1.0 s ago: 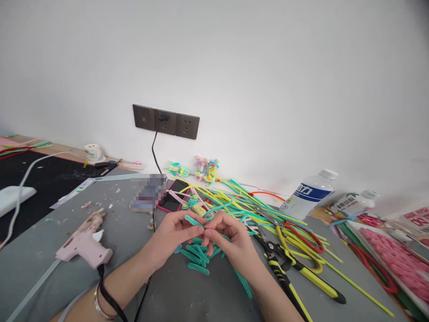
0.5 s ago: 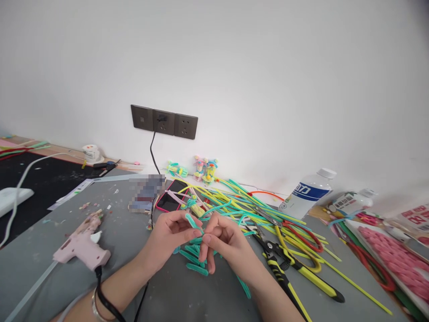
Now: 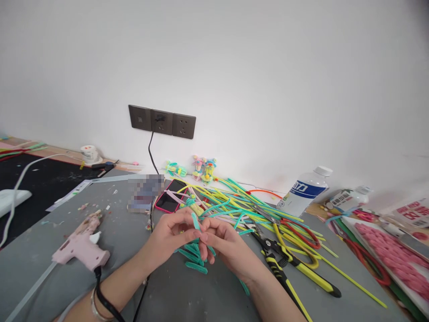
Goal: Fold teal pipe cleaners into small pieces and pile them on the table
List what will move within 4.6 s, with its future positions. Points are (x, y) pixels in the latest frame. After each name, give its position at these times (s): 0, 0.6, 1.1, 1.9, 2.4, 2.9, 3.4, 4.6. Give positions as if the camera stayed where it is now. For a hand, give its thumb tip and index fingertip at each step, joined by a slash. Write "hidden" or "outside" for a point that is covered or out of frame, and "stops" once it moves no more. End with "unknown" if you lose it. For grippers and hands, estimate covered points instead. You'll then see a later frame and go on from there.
short folded teal pipe cleaner: (196, 223) (190, 216) (191, 215) (192, 217) (201, 235) (203, 265) (204, 255) (204, 230)
left hand: (202, 230)/(202, 234) (200, 223)/(196, 227) (198, 222)/(198, 225) (199, 224)/(198, 228) (209, 247)/(204, 258) (210, 289)/(201, 291) (210, 272)/(196, 269) (204, 233)/(202, 249)
right hand: (200, 231)/(202, 238) (207, 224)/(208, 225) (202, 232)/(209, 236) (207, 225)/(211, 230) (203, 233)/(208, 240) (204, 268)/(209, 264) (203, 244)/(207, 246) (206, 220)/(210, 224)

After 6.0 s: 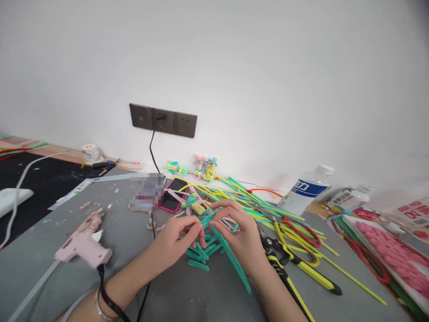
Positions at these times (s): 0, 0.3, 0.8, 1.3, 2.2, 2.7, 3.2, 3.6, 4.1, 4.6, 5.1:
long teal pipe cleaner: (232, 255) (232, 255) (232, 255) (232, 255) (232, 255) (232, 255) (232, 255) (235, 257) (217, 209) (219, 219) (217, 224)
right hand: (211, 218)/(215, 226) (211, 216)/(214, 225) (210, 218)/(212, 216) (209, 222)/(206, 224) (209, 217)/(211, 224) (208, 218)/(209, 226) (210, 220)/(222, 232) (213, 232)/(216, 235) (221, 207)/(221, 216) (209, 220)/(206, 215) (206, 224)/(207, 227)

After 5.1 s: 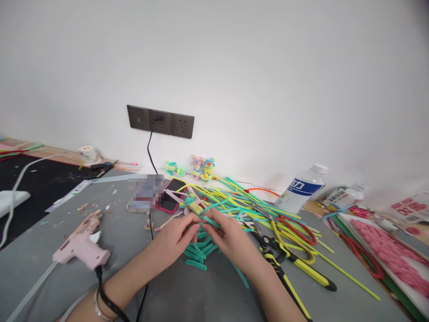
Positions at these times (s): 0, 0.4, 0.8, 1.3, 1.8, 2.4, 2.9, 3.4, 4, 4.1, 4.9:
long teal pipe cleaner: (213, 223) (208, 216) (210, 219) (210, 227) (208, 222) (207, 222) (208, 216) (203, 223) (203, 225) (203, 225) (207, 223)
left hand: (199, 225)/(200, 235) (197, 223)/(198, 228) (196, 226)/(198, 229) (196, 226)/(199, 229) (196, 222)/(196, 223) (196, 222)/(198, 222) (196, 222)/(198, 223) stops
right hand: (204, 224)/(204, 227) (213, 213)/(212, 219) (211, 219)/(205, 221) (205, 227)/(201, 228) (203, 223)/(202, 226) (205, 223)/(205, 230) (220, 211)/(220, 222) (206, 223)/(208, 230) (205, 224)/(206, 231) (206, 224)/(206, 231) (207, 222)/(208, 227)

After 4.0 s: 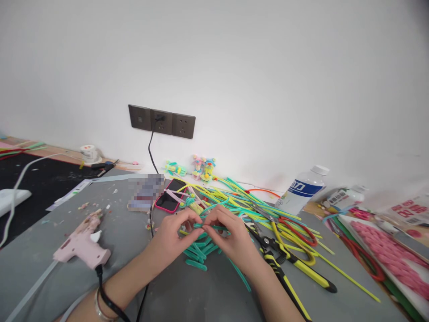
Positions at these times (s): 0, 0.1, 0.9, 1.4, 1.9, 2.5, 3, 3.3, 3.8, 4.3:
long teal pipe cleaner: (204, 225) (204, 225) (208, 223) (218, 201) (225, 211) (224, 212) (220, 212) (222, 213) (223, 214) (223, 218)
left hand: (200, 228)/(200, 226) (200, 227)/(200, 226) (197, 223)/(198, 226) (187, 212)/(187, 215) (194, 219)/(194, 220) (201, 228)/(198, 229) (207, 225)/(199, 235) (206, 227)/(201, 229) (206, 228)/(205, 226) (207, 228)/(205, 227)
right hand: (206, 224)/(207, 231) (206, 224)/(206, 231) (208, 222)/(209, 227) (237, 198)/(234, 201) (213, 211)/(212, 215) (210, 213)/(211, 217) (210, 217)/(210, 219) (214, 216)/(213, 219) (213, 219)/(210, 221) (210, 224)/(207, 227)

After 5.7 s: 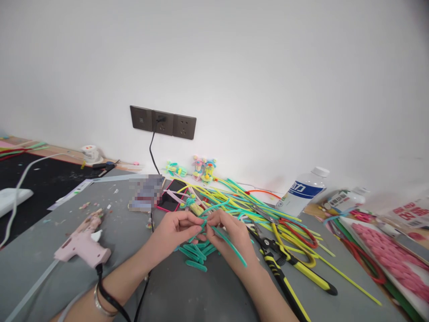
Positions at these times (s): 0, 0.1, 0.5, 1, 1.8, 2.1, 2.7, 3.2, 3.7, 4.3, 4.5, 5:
long teal pipe cleaner: (221, 235) (220, 234) (226, 223) (221, 232) (221, 229) (222, 229) (218, 237) (215, 237) (209, 234) (212, 231) (221, 226) (221, 224)
left hand: (206, 228)/(204, 226) (207, 228)/(204, 227) (200, 231)/(202, 235) (202, 225)/(204, 232) (203, 227)/(197, 235) (201, 224)/(196, 232) (201, 221)/(197, 230) (200, 218)/(194, 231) (197, 212)/(192, 222) (197, 211)/(193, 219) (200, 217)/(197, 217) (202, 227)/(199, 225)
right hand: (211, 226)/(211, 230) (211, 226)/(210, 231) (218, 219)/(214, 222) (208, 227)/(206, 234) (207, 226)/(207, 234) (208, 226)/(209, 233) (205, 231)/(209, 240) (203, 234)/(207, 242) (201, 236)/(196, 232) (205, 230)/(199, 226) (211, 225)/(207, 226) (214, 221)/(214, 237)

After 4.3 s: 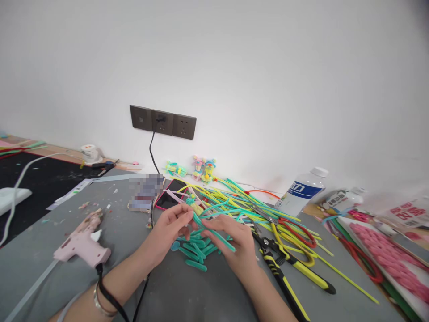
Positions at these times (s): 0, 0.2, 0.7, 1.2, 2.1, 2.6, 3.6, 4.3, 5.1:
long teal pipe cleaner: (212, 231) (220, 226) (221, 223) (221, 223) (218, 219) (223, 208) (219, 214) (215, 217) (213, 220)
small folded teal pipe cleaner piece: hidden hidden hidden hidden hidden (191, 235) (203, 227) stops
left hand: (196, 211)/(193, 219) (200, 217)/(197, 217) (202, 226)/(199, 225) (201, 225)/(199, 227) (199, 222)/(195, 219) (195, 236)/(198, 233) (198, 223)/(200, 225) (200, 220)/(197, 212) (200, 221)/(197, 214)
right hand: (205, 230)/(199, 226) (211, 225)/(207, 226) (214, 221)/(214, 236) (213, 219)/(214, 235) (208, 219)/(209, 227) (218, 207)/(219, 212) (214, 210)/(211, 213) (210, 216)/(211, 217) (208, 218)/(209, 222)

